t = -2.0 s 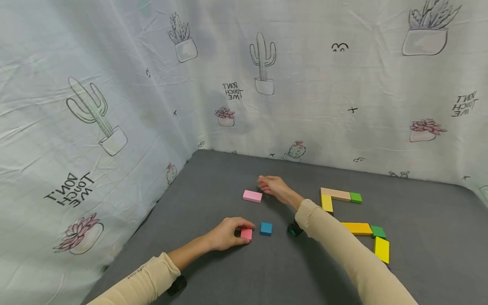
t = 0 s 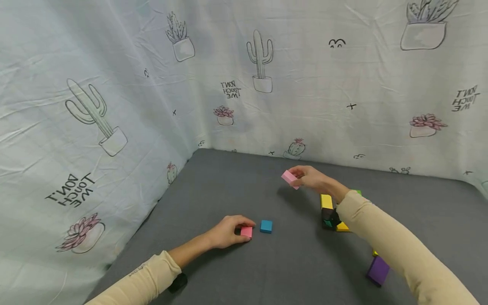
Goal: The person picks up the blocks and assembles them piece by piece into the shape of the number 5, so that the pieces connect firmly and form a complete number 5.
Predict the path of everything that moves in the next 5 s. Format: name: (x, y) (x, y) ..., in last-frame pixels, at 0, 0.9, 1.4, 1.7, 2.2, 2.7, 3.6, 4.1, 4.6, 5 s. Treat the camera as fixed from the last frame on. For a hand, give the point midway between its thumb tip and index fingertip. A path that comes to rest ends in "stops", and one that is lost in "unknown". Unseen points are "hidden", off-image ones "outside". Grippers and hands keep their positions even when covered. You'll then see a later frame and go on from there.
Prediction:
light pink rectangular block: (291, 180) (327, 221) (339, 246) (347, 269) (356, 279) stops
right hand: (288, 180) (324, 222) (336, 250) (343, 272) (351, 285) (352, 283) (297, 212) (267, 212) (256, 220) (258, 226)

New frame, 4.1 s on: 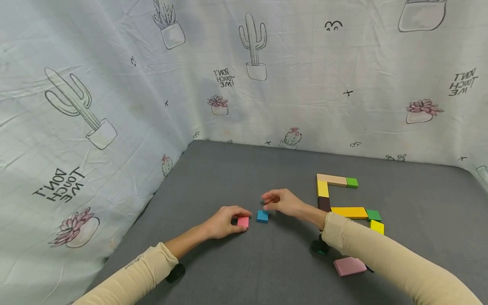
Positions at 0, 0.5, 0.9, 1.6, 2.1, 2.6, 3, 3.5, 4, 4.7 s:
small blue square block: (262, 216) (262, 216) (262, 216) (270, 212) (293, 211) (315, 234) (323, 252) (327, 261) stops
small coral pink square block: (243, 222) (243, 222) (243, 222) (243, 222) (243, 222) (243, 222) (243, 222) (244, 222) (259, 226) (306, 250)
left hand: (247, 224) (247, 224) (247, 224) (247, 224) (246, 224) (246, 224) (246, 224) (247, 223) (263, 228) (312, 253)
right hand: (262, 204) (251, 213) (252, 218) (262, 213) (286, 212) (307, 235) (314, 255) (317, 265) (319, 260) (372, 211)

